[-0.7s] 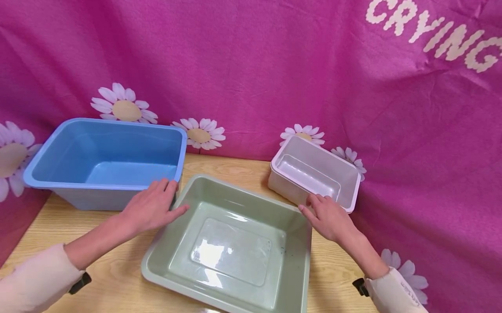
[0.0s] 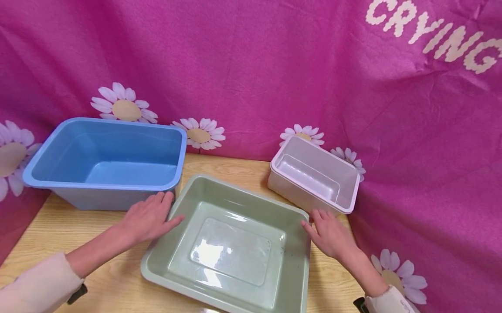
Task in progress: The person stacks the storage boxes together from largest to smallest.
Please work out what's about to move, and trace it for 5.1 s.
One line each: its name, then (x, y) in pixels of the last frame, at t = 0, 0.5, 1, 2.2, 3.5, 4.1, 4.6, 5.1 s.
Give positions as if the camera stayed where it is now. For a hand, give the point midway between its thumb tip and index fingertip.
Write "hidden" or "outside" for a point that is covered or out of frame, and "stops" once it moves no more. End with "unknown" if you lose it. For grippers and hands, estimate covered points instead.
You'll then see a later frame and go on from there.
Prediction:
green plastic tray: (230, 246) (230, 246) (230, 246) (230, 245) (231, 243) (234, 241) stops
left hand: (184, 209) (182, 213) (179, 215) (174, 220) (176, 223) (176, 226) stops
right hand: (306, 219) (310, 226) (309, 236) (304, 249) (305, 246) (306, 236) (306, 228) (304, 227)

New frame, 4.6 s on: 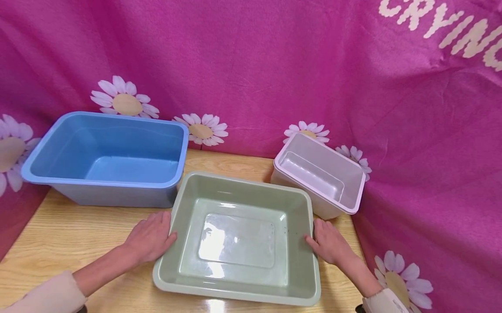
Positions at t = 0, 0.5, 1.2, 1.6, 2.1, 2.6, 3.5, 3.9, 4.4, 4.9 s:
left hand: (178, 225) (177, 226) (178, 227) (179, 226) (179, 221) (179, 218) (148, 184) (134, 175) (115, 164) (99, 158)
right hand: (309, 228) (308, 227) (308, 225) (308, 224) (308, 214) (295, 206) (270, 191) (262, 187) (248, 179) (236, 175)

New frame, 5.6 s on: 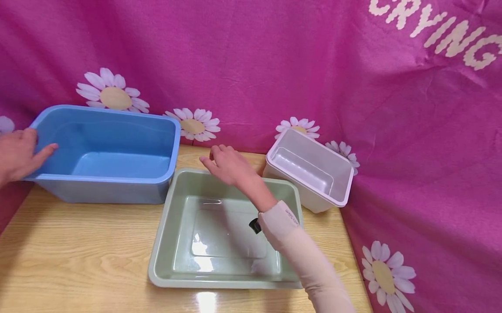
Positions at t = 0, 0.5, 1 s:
right hand: (212, 160) (198, 159) (189, 160)

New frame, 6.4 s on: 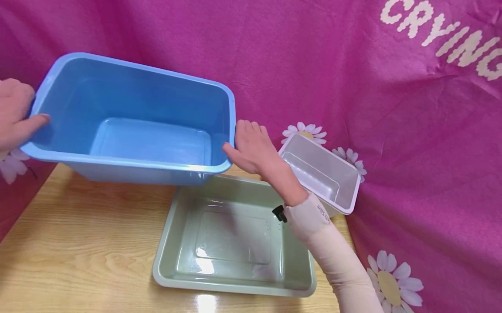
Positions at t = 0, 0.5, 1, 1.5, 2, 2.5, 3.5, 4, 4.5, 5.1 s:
blue plastic storage box: (136, 121) (169, 126) (193, 136) (213, 146) (224, 156) (232, 170) (243, 194) (244, 202) (245, 208) (242, 214)
left hand: (51, 113) (86, 120) (114, 128) (135, 143) (145, 154) (149, 167) (165, 191) (168, 197) (173, 202) (174, 207)
right hand: (236, 142) (262, 148) (283, 158) (303, 167) (319, 181) (328, 195) (333, 211) (330, 219) (327, 222) (321, 227)

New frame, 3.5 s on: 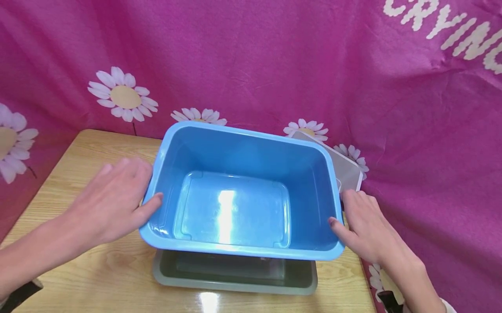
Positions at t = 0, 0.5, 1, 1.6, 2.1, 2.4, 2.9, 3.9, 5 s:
blue plastic storage box: (242, 192) (243, 201) (244, 207) (241, 212) (242, 216) (240, 218) (239, 221) stops
left hand: (162, 190) (165, 196) (171, 201) (172, 206) (175, 209) (175, 211) (175, 213) (177, 215) (179, 217)
right hand: (334, 210) (332, 217) (328, 221) (322, 226) (321, 230) (318, 231) (314, 232) (312, 235) (309, 236)

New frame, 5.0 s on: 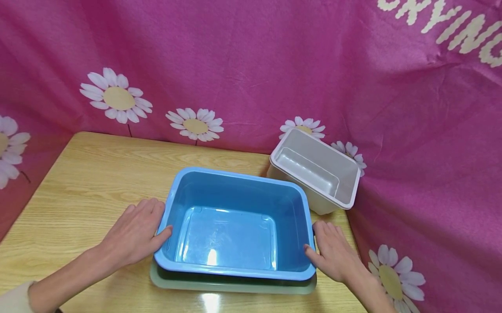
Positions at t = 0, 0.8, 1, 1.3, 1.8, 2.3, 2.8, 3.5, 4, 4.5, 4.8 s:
left hand: (175, 219) (171, 220) (171, 222) (172, 222) (171, 223) (172, 225) (172, 213) (213, 170) (234, 152) (248, 146) (256, 146)
right hand: (307, 235) (304, 237) (304, 239) (302, 238) (303, 238) (304, 238) (302, 235) (324, 215) (337, 206) (343, 202) (344, 201)

